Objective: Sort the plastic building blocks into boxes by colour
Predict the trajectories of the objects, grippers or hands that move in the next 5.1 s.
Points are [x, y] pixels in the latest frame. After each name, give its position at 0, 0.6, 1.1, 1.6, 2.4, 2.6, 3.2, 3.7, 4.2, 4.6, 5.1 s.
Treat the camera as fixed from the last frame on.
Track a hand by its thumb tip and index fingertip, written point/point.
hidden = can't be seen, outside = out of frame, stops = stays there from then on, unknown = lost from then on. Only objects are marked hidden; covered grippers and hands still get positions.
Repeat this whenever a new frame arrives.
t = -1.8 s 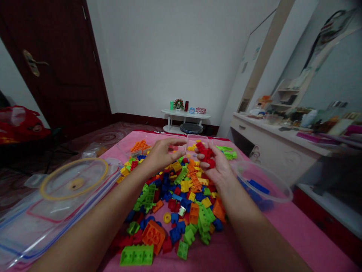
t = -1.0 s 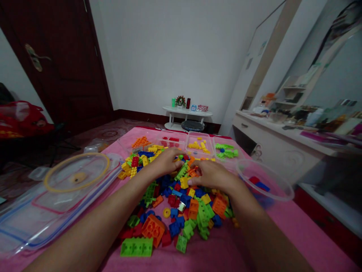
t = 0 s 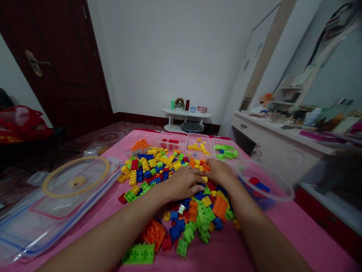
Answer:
small bunch of orange blocks: [202, 165] [195, 154] [174, 147] [138, 147] stops
bunch of orange blocks: hidden hidden hidden hidden hidden hidden [193, 164] [184, 159] [173, 160] [175, 160] [177, 166]
left hand: [205, 190]/[207, 186] [194, 154]/[192, 150] [175, 141]/[175, 143] [148, 142]/[145, 138] [187, 178]/[193, 172] [191, 178]/[193, 176] [188, 170]/[192, 171] [188, 162]/[190, 154] [176, 153]/[179, 152] [175, 152]/[177, 151] [177, 148]/[184, 154]
right hand: [206, 172]/[206, 164] [195, 159]/[193, 150] [197, 152]/[198, 140] [211, 144]/[208, 139] [212, 170]/[210, 165] [210, 161]/[206, 154] [207, 168]/[204, 161] [206, 162]/[206, 160] [188, 166]/[188, 155] [193, 164]/[192, 159] [182, 158]/[180, 152]

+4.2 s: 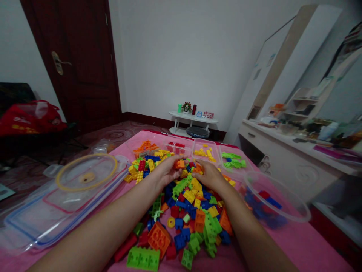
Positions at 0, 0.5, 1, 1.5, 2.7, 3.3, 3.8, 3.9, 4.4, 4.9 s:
bunch of orange blocks: [180, 164] [183, 164] [185, 171] hidden [147, 148] stops
flat orange block: [226, 222] [226, 222] [226, 222] [226, 222] [226, 222] [226, 222] [200, 188] [196, 182] [177, 158] [176, 158]
right hand: [195, 171]/[195, 160] [200, 170]/[199, 165] [191, 164]/[189, 157] [199, 155]/[197, 153] [202, 154]/[199, 155] [228, 143]/[225, 143] [221, 147]/[218, 148] [218, 148]/[215, 149] [195, 180]/[192, 173] [195, 181]/[196, 173]

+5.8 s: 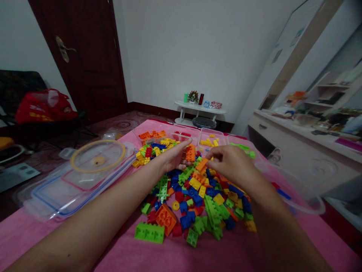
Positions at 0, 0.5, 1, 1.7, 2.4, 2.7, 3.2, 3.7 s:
flat orange block: [191, 153] [188, 161] [181, 153] [181, 153] [181, 156] [186, 159] [188, 159] [184, 161]
wide orange block: [166, 218] [166, 218] [166, 218] [190, 181] [205, 157] [202, 151] [206, 156] [205, 172]
left hand: [193, 139]/[195, 152] [194, 145]/[199, 152] [187, 141]/[187, 146] [186, 141]/[187, 145] [189, 141]/[191, 147] [191, 138]/[198, 148] [192, 136]/[202, 149] [193, 141]/[192, 144]
right hand: [211, 163]/[207, 163] [204, 152]/[201, 151] [188, 181]/[186, 180] [206, 169]/[205, 165] [203, 160]/[204, 151] [202, 150]/[206, 144] [203, 147]/[201, 147] [202, 161]/[204, 166]

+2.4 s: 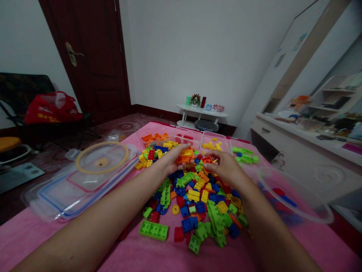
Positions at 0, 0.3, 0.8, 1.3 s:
flat orange block: [184, 159] [189, 162] [192, 162] [187, 164]
wide orange block: [208, 160] [205, 154] [209, 160] [208, 176]
left hand: [192, 144]/[193, 150] [194, 141]/[201, 152] [195, 140]/[205, 153] [196, 144]/[196, 147]
right hand: [206, 163]/[207, 155] [206, 153]/[209, 147] [207, 151]/[205, 150] [205, 165]/[207, 170]

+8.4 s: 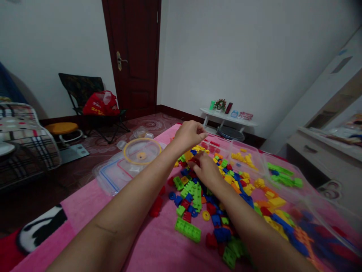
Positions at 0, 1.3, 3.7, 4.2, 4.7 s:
bunch of red blocks: [158, 204] [158, 204] [250, 176] [225, 178] [220, 162]
left hand: [206, 135]/[205, 136] [209, 141]/[208, 142] [239, 155]/[246, 174] [235, 165]/[237, 171] unknown
right hand: [190, 162]/[192, 163] [173, 183]/[172, 182] [251, 177]/[246, 168] [245, 170]/[246, 159] [288, 163]/[280, 157]

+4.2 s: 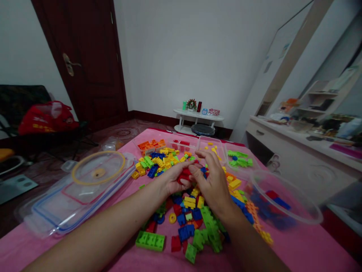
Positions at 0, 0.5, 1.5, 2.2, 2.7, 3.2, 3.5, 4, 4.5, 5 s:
handful of red blocks: [272, 196] [272, 196] [274, 198] [276, 202] [213, 163] [187, 143] stops
bunch of red blocks: [186, 175] [184, 161] [181, 142] stops
right hand: [193, 166]/[195, 155] [223, 152]/[220, 147] [280, 205]/[269, 198] [282, 215]/[282, 212] [215, 169]/[219, 169] [198, 138]/[201, 133] [230, 147]/[230, 143] [239, 181]/[229, 174] [229, 182]/[227, 181] [220, 178]/[217, 171]

